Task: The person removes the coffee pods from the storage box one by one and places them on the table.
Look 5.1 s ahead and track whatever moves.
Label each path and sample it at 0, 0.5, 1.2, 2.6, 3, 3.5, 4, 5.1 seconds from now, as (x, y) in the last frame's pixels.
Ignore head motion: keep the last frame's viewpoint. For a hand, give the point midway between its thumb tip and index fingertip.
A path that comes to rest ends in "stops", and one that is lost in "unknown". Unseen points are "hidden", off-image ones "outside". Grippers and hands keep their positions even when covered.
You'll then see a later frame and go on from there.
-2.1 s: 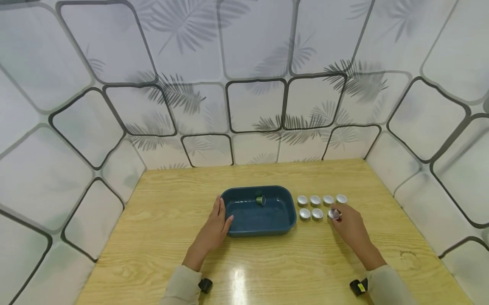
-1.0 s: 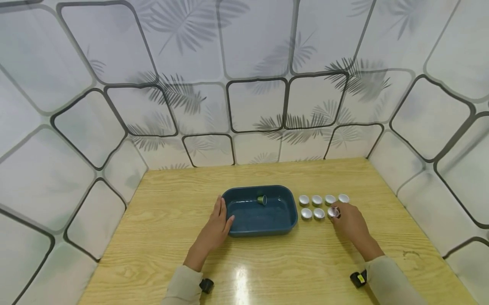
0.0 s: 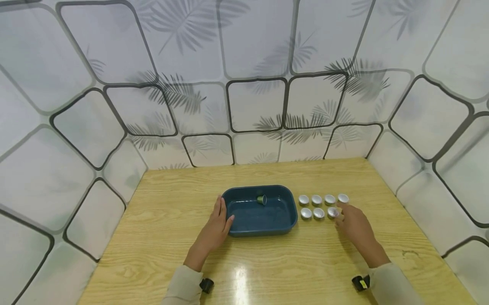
right hand: (336, 212) (337, 212) (315, 205) (273, 201) (268, 201) (263, 201) (260, 201) (259, 201)

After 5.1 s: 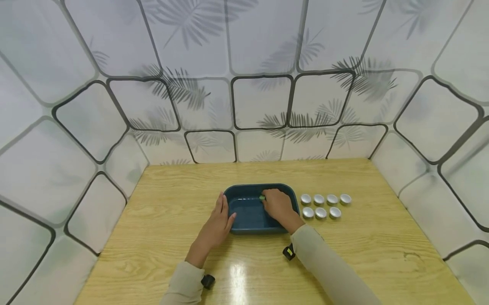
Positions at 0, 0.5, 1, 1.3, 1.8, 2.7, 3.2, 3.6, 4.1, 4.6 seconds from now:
green coffee pod with silver lid: (263, 198) (265, 202) (266, 201) (262, 199) (260, 200) (262, 204) (272, 201) (287, 200) (308, 201) (332, 202)
right hand: (262, 199) (266, 202) (266, 201) (267, 204) (260, 199) (262, 205) (270, 201) (286, 200) (308, 201) (330, 203)

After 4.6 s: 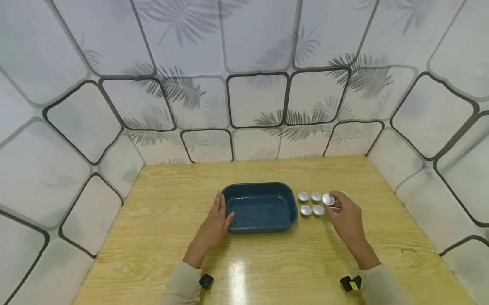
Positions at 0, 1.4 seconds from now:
green coffee pod with silver lid: (329, 200) (348, 208)
right hand: (327, 201) (346, 209)

